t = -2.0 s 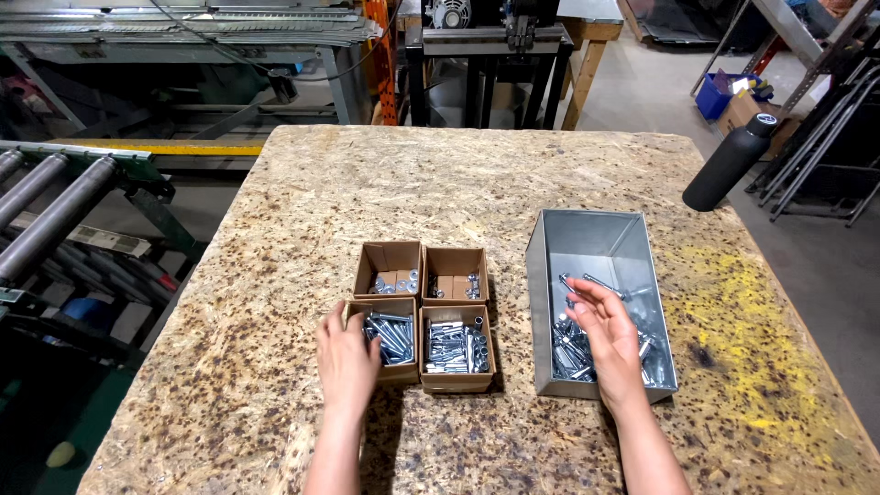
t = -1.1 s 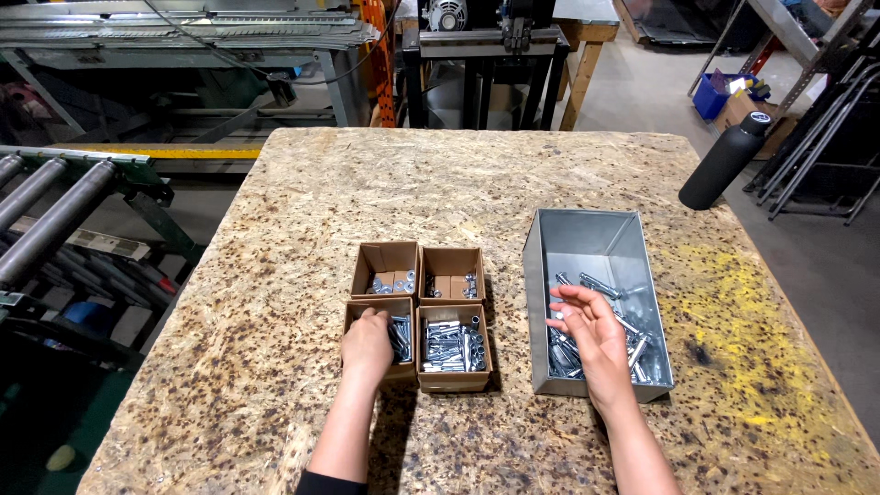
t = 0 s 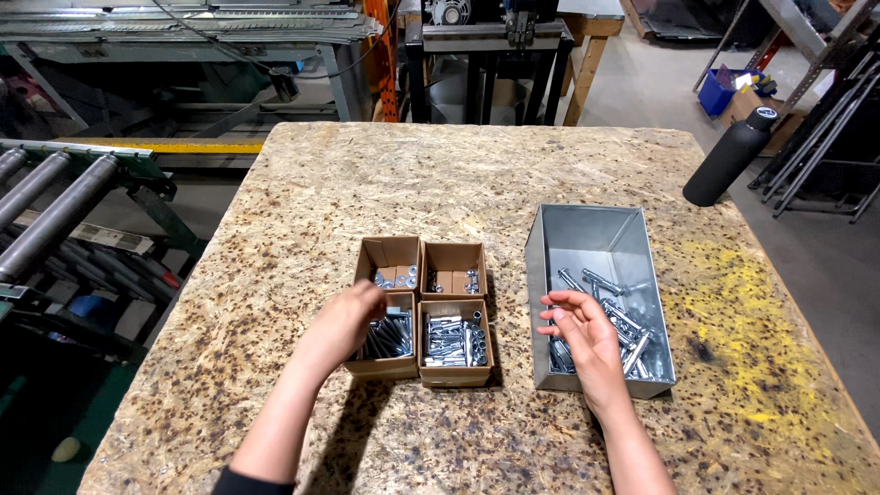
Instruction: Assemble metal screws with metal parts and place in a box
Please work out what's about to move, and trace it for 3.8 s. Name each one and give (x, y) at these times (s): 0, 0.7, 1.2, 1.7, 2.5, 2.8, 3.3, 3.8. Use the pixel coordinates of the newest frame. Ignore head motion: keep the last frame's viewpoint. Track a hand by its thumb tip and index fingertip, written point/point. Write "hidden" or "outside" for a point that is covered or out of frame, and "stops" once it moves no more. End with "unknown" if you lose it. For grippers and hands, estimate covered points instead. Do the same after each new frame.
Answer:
long steel bolt: (389, 311) (488, 308) (461, 289) (464, 294) (487, 306) (486, 312) (495, 305) (506, 308)
steel anchor sleeve: hidden hidden hidden hidden (544, 283) (528, 290) (498, 302) (506, 305)
left hand: (362, 321)/(390, 307) (467, 328)/(462, 310) (439, 317)/(439, 307) (442, 324)/(444, 311) (460, 333)/(463, 320) (462, 335)/(463, 321) (472, 335)/(478, 319) (443, 311)/(451, 325)
right hand: (553, 313)/(547, 296) (502, 296)/(494, 284) (450, 347)/(446, 339) (460, 341)/(452, 331) (564, 273)/(557, 274) (550, 273)/(547, 272) (476, 318)/(465, 303) (494, 328)/(488, 308)

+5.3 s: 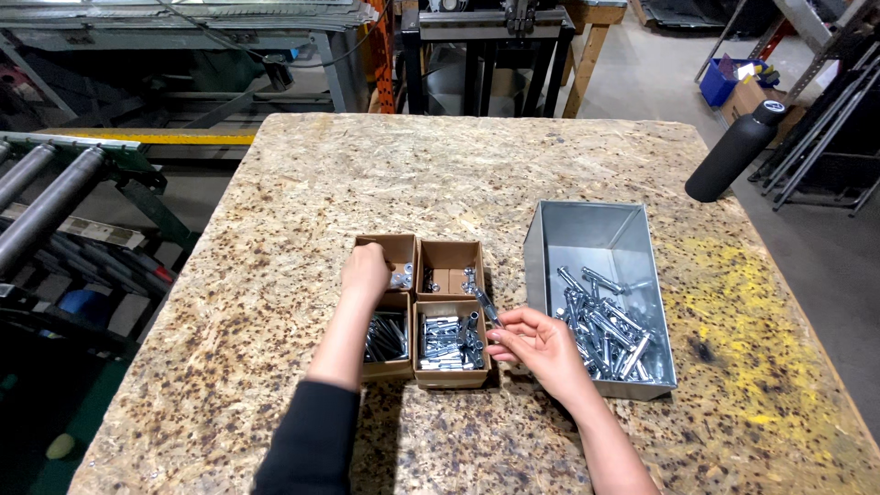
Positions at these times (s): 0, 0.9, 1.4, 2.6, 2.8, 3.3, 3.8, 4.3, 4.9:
long steel bolt: (487, 307) (475, 317) (488, 319) (507, 304) (507, 303) (506, 301) (492, 307) (491, 310) (490, 315)
steel anchor sleeve: (487, 305) (475, 317) (488, 319) (508, 306) (507, 305) (507, 304) (494, 308) (491, 312) (490, 315)
small steel washer: hidden (461, 299) (481, 307) (503, 291) (503, 290) (501, 287) (487, 293) (487, 296) (488, 300)
small steel hex nut: hidden hidden hidden hidden hidden hidden (475, 270) (485, 283) (486, 300)
left hand: (387, 271)/(380, 270) (453, 311)/(460, 297) (470, 319)/(483, 296) (454, 279)/(450, 279) (458, 279)/(450, 279) (463, 280)/(451, 277) (472, 267)/(480, 261) (486, 287)/(491, 268) (481, 308)/(496, 290)
right hand: (497, 335)/(495, 324) (491, 342)/(485, 327) (498, 341)/(492, 323) (515, 332)/(509, 304) (514, 331)/(508, 305) (515, 329)/(508, 304) (504, 334)/(498, 310) (502, 336)/(493, 318) (503, 340)/(493, 321)

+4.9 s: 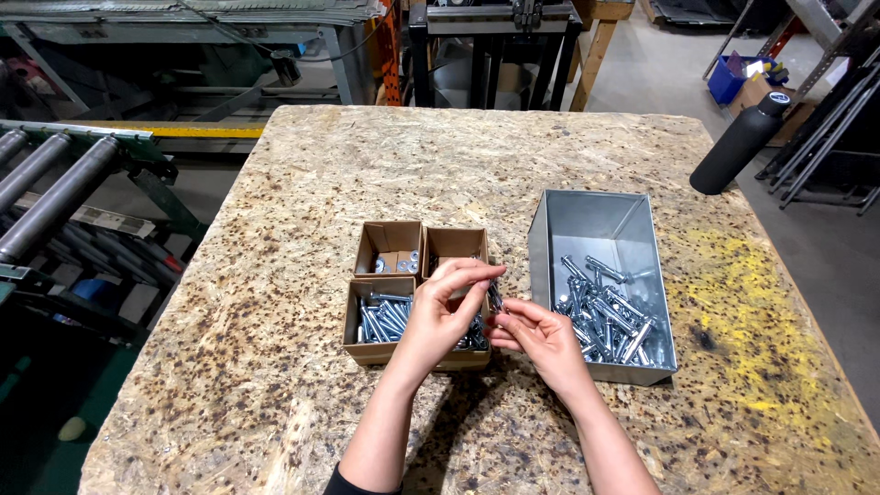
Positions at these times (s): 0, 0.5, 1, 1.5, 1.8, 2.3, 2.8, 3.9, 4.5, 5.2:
long steel bolt: (495, 296) (495, 292) (488, 290) (475, 292) (476, 288) (494, 305) (502, 307) hidden hidden hidden
steel anchor sleeve: (495, 296) (495, 292) (488, 290) (475, 292) (476, 288) (493, 308) hidden hidden hidden hidden
small steel washer: (492, 282) (482, 277) (480, 269) (468, 270) (475, 275) (498, 301) hidden hidden hidden hidden
small steel hex nut: (491, 276) (478, 270) (476, 261) (465, 263) (473, 270) (501, 298) (506, 304) hidden (506, 306) (513, 303)
left hand: (486, 284)/(500, 266) (476, 271)/(484, 254) (464, 260)/(477, 243) (454, 265)/(478, 247) (459, 272)/(486, 259) (490, 288)/(511, 279) (497, 300)/(505, 296) (511, 305)/(523, 290) (498, 302)/(504, 258) (489, 293)/(501, 269)
right hand: (506, 320)/(497, 302) (509, 315)/(503, 299) (505, 314)/(495, 304) (485, 327)/(489, 308) (472, 333)/(487, 322) (511, 301)/(499, 282) (512, 311)/(508, 300) (508, 298)/(534, 333) (507, 300)/(497, 301) (524, 311)/(512, 307)

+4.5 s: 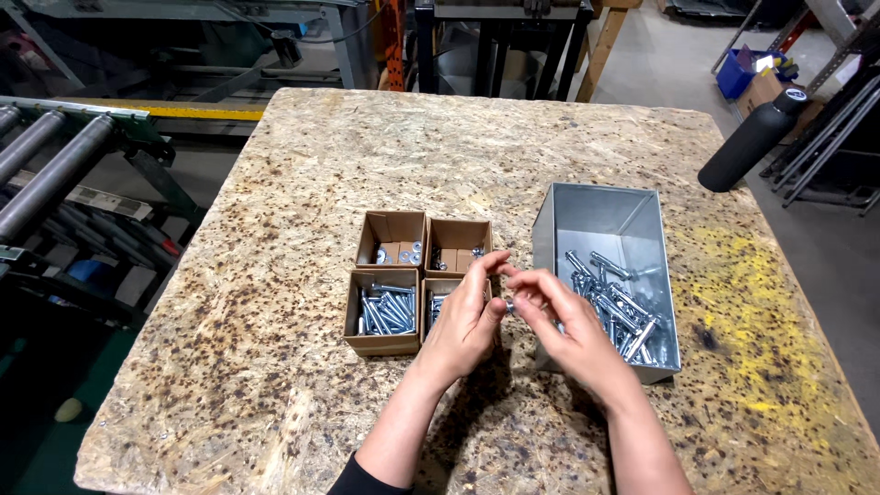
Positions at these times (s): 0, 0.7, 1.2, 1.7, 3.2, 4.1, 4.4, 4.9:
long steel bolt: hidden hidden (500, 316) (496, 304) (638, 271) hidden hidden hidden
steel anchor sleeve: hidden hidden (500, 316) (494, 304) (639, 271) hidden hidden hidden
small steel washer: hidden hidden (528, 303) (529, 301) (631, 269) hidden hidden hidden
small steel hex nut: (510, 304) (516, 300) (532, 301) (534, 300) (625, 269) hidden hidden hidden
left hand: (503, 301)/(508, 253) (493, 290)/(505, 265) (512, 324)/(507, 311) (509, 313)/(510, 292) (418, 283)/(406, 262) (424, 248)/(415, 263) (420, 243)/(408, 263) (397, 292)/(398, 289)
right hand: (511, 298)/(500, 298) (527, 308)/(514, 303) (533, 283)/(518, 311) (542, 307)/(531, 300) (621, 277)/(632, 263) (603, 290)/(602, 277) stops

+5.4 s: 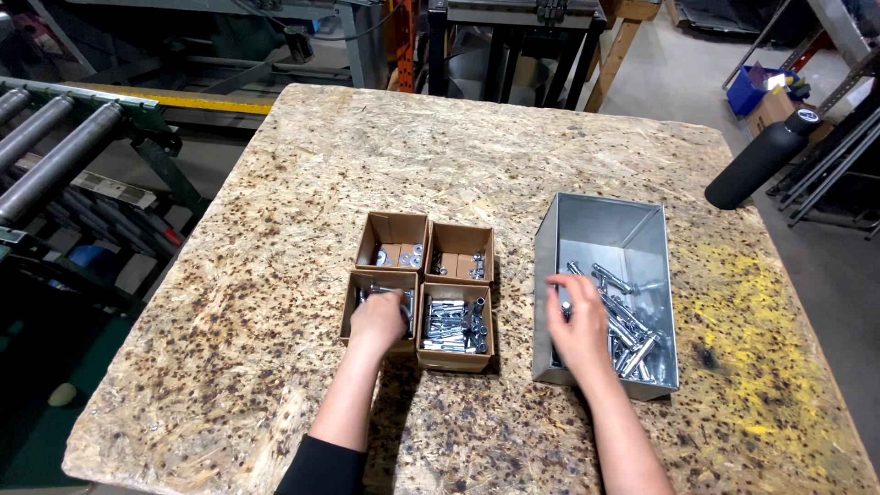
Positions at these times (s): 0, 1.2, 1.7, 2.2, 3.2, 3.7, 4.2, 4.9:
long steel bolt: hidden (463, 287) (462, 280) (496, 297) (426, 274) (417, 274) (417, 272) (414, 267)
steel anchor sleeve: hidden hidden (493, 276) (527, 275) (426, 274) (417, 274) (417, 272) (414, 267)
left hand: (397, 319)/(405, 309) (443, 299)/(453, 292) (445, 299)/(454, 285) (474, 314)/(481, 299) (414, 303)/(432, 285) (401, 301)/(423, 283) (402, 296)/(424, 283) (400, 293)/(421, 279)
right hand: (552, 294)/(546, 284) (455, 329)/(450, 321) (480, 289)/(482, 275) (527, 275)/(534, 261) (400, 249)/(398, 255) (400, 259)/(394, 259) (392, 262)/(388, 264) (383, 240)/(374, 246)

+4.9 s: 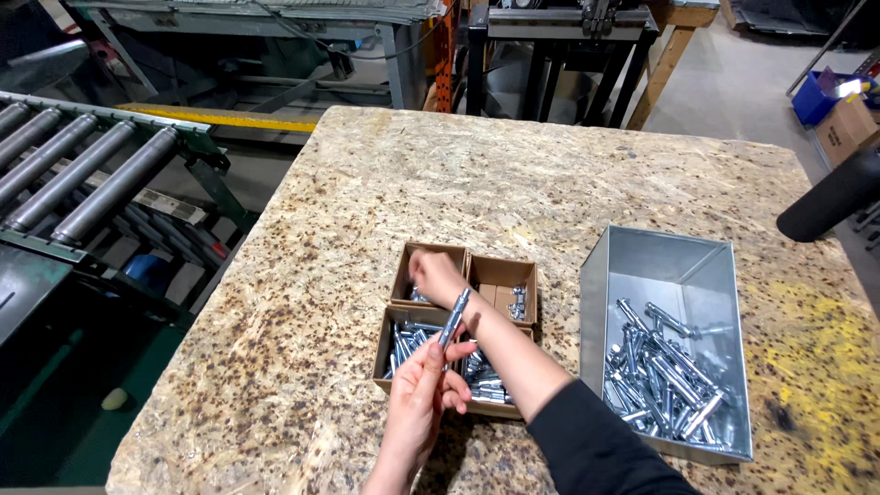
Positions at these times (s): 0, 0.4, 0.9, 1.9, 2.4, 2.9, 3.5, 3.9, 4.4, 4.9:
long steel bolt: (454, 318) (482, 325) (502, 348) (504, 354) (502, 346) (534, 357) (545, 367) stops
steel anchor sleeve: (454, 318) (482, 325) (502, 348) (502, 355) (501, 348) (531, 359) (544, 368) stops
small steel washer: hidden (497, 297) (517, 329) (521, 335) (516, 330) (552, 345) (568, 357) (572, 360) stops
small steel hex nut: hidden hidden hidden hidden (484, 285) (573, 344) (582, 362) stops
left hand: (438, 347)/(460, 329) (463, 357)/(483, 336) (488, 373)/(507, 351) (482, 370)/(500, 371) (479, 365)/(494, 367) (507, 375)/(519, 376) (515, 384)/(525, 384) stops
right hand: (420, 276)/(411, 282) (503, 307)/(497, 286) (524, 349)/(518, 322) (494, 309)/(486, 310) (490, 297)/(478, 292) (575, 357)/(573, 333) (585, 376)/(570, 350) (583, 371)/(571, 350) (594, 371)/(576, 350) (585, 372)/(576, 360)

